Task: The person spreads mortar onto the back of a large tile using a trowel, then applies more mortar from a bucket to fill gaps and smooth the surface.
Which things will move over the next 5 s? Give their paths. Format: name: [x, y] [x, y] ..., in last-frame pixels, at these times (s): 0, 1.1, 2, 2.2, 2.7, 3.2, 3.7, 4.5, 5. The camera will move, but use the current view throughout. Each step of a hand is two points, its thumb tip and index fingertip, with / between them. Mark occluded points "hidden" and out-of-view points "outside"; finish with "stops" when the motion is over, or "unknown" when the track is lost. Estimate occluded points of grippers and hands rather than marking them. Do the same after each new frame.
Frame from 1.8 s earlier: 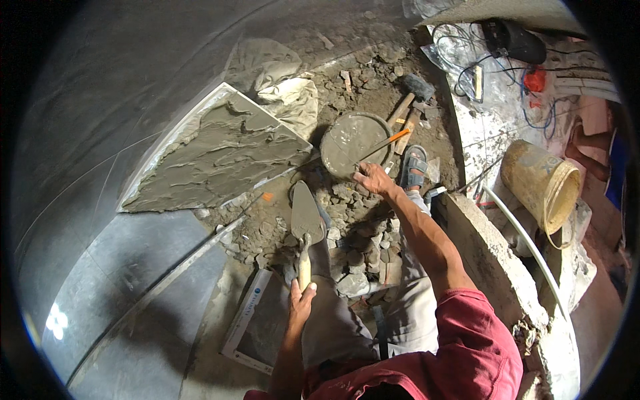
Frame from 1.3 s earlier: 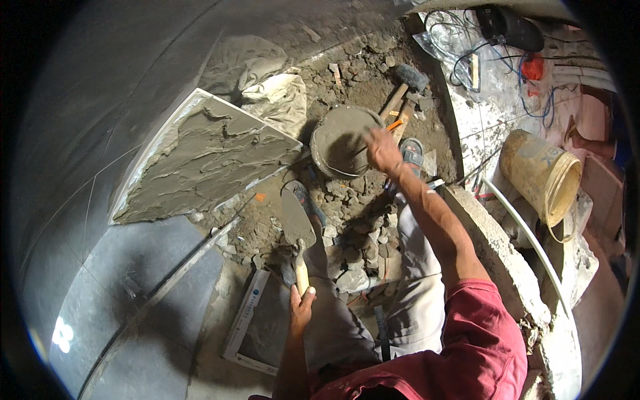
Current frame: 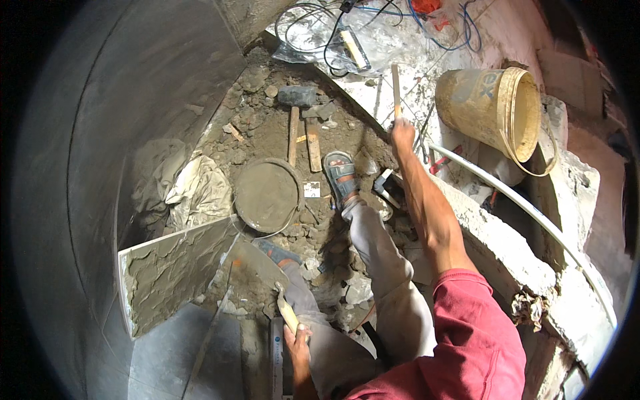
wooden-handled mortar trowel: [270, 278] [297, 250] [286, 203] [279, 197] [280, 196] [282, 199] [292, 210] [291, 210] [272, 193]
orange-handled metal file: [396, 95] [371, 64] stops
left hand: [301, 328]/[299, 325] [312, 328]/[303, 317] [272, 347]/[272, 339] [278, 345]/[278, 337] [261, 317]/[261, 307] [255, 230]/[252, 217] [255, 220]/[249, 205] [254, 223]/[249, 208] [254, 231]/[249, 217]
right hand: [390, 118]/[386, 124] [335, 252]/[331, 239] [313, 214]/[312, 200] [301, 208]/[306, 199] [315, 187]/[298, 177] [306, 197]/[298, 189] [320, 223]/[319, 213] [329, 219]/[320, 209] [303, 195]/[301, 185]

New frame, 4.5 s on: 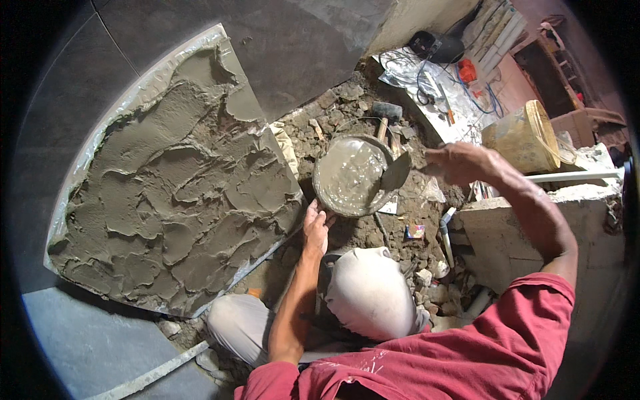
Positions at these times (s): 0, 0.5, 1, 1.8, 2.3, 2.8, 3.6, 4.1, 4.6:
wooden-handled mortar trowel: [400, 171] [391, 137] [393, 170] [384, 196] [380, 196] [314, 170] [179, 195] [164, 166] [182, 144]
left hand: [325, 212]/[323, 196] [321, 223]/[316, 211] [335, 225]/[326, 213] [324, 250]/[318, 234] [312, 258]/[307, 240] [313, 256]/[315, 242] [309, 250]/[307, 232] [295, 248]/[294, 231] [297, 249]/[297, 232]
right hand: [447, 177]/[436, 168] [431, 132]/[427, 127] [414, 166]/[417, 161] [404, 211]/[404, 205] [397, 221]/[399, 212] [383, 222]/[374, 195] [193, 207]/[180, 176] [196, 156]/[189, 137] [196, 143]/[219, 119]

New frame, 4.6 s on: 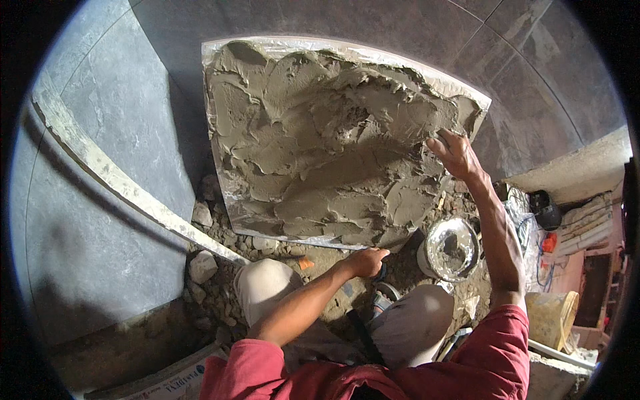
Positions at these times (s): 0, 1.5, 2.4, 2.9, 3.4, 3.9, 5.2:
wooden-handled mortar trowel: [408, 128] [451, 121] [445, 167] [478, 170] [478, 195] [453, 123] [407, 162]
left hand: [379, 261]/[387, 251] [370, 264]/[378, 254] [350, 273]/[359, 264] [353, 273]/[360, 265] [367, 271]/[376, 262] [375, 268]/[384, 257] [367, 268]/[377, 259]
right hand: [428, 141]/[437, 141] [466, 147]/[473, 145] [462, 174]/[466, 165] [496, 178]/[494, 167] [496, 220]/[501, 210] [481, 168]/[483, 155] [441, 188]/[439, 181]

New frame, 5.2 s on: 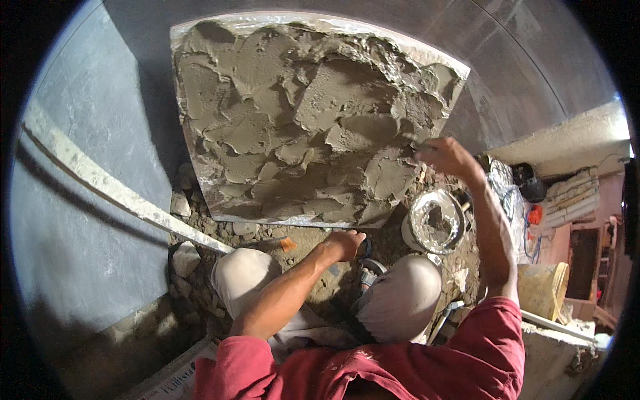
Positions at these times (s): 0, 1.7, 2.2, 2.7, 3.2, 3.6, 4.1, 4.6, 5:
wooden-handled mortar trowel: [385, 133] [450, 236] [448, 247] [348, 218] [355, 177] [347, 178] [465, 202] [466, 201] [442, 238]
left hand: [351, 246]/[360, 235] [353, 250]/[361, 240] [352, 252]/[359, 243] [362, 280]/[358, 276] [356, 266]/[359, 258] [360, 264]/[361, 257] [354, 262]/[361, 258] [349, 257]/[359, 248] [352, 256]/[360, 248]
right hand: [422, 157]/[419, 151] [473, 249]/[468, 241] [453, 269]/[456, 266] [375, 238]/[379, 229] [394, 197]/[392, 193] [376, 180]/[383, 174] [486, 228]/[489, 212] [472, 216]/[468, 211] [461, 251]/[459, 244]

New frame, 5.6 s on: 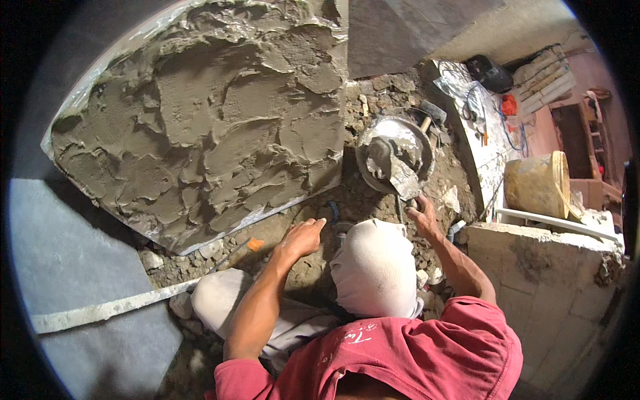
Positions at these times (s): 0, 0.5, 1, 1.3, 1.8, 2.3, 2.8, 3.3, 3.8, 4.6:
wooden-handled mortar trowel: [402, 180] [341, 169] [406, 126] [340, 168] [404, 130] [355, 203] [361, 207] [356, 215] [368, 206] [322, 224]
left hand: [314, 233]/[321, 219] [317, 237]/[322, 227] [331, 261]/[333, 254] [333, 257]/[335, 249] [327, 252]/[331, 246] [336, 257]/[336, 248] [329, 260]/[332, 255] [332, 264]/[333, 260] [344, 305]/[347, 303] [340, 324]/[345, 323]
right hand: [410, 210]/[414, 208] [369, 193]/[371, 179] [414, 141]/[416, 133] [372, 181]/[370, 170] [410, 133]/[405, 118] [389, 219]/[387, 207] [390, 227]/[389, 214] [387, 225]/[387, 214] [387, 239]/[390, 228] [307, 226]/[319, 227]

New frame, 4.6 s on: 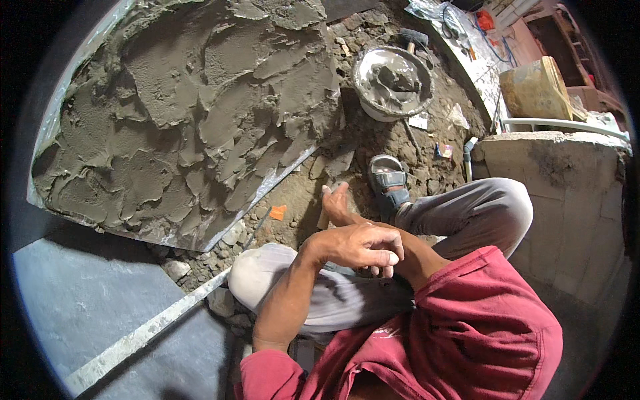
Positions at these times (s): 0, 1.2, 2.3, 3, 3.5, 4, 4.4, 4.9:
wooden-handled mortar trowel: [337, 170] [307, 168] [211, 144] [429, 83] [409, 91] [410, 95] [408, 102] [414, 87]
left hand: [394, 261]/[397, 260] [395, 255]/[401, 254] [380, 248]/[392, 246] [367, 210]/[374, 208] [374, 202]/[381, 198] [368, 178]/[373, 175] [366, 176]/[369, 174] [348, 173]/[348, 171]
right hand: [323, 177]/[335, 175] [293, 175]/[309, 170] [243, 191]/[244, 171] [463, 74]/[463, 67] [428, 83]/[432, 82] [433, 101]/[430, 91] [434, 116]/[427, 95] [446, 104]/[444, 94]

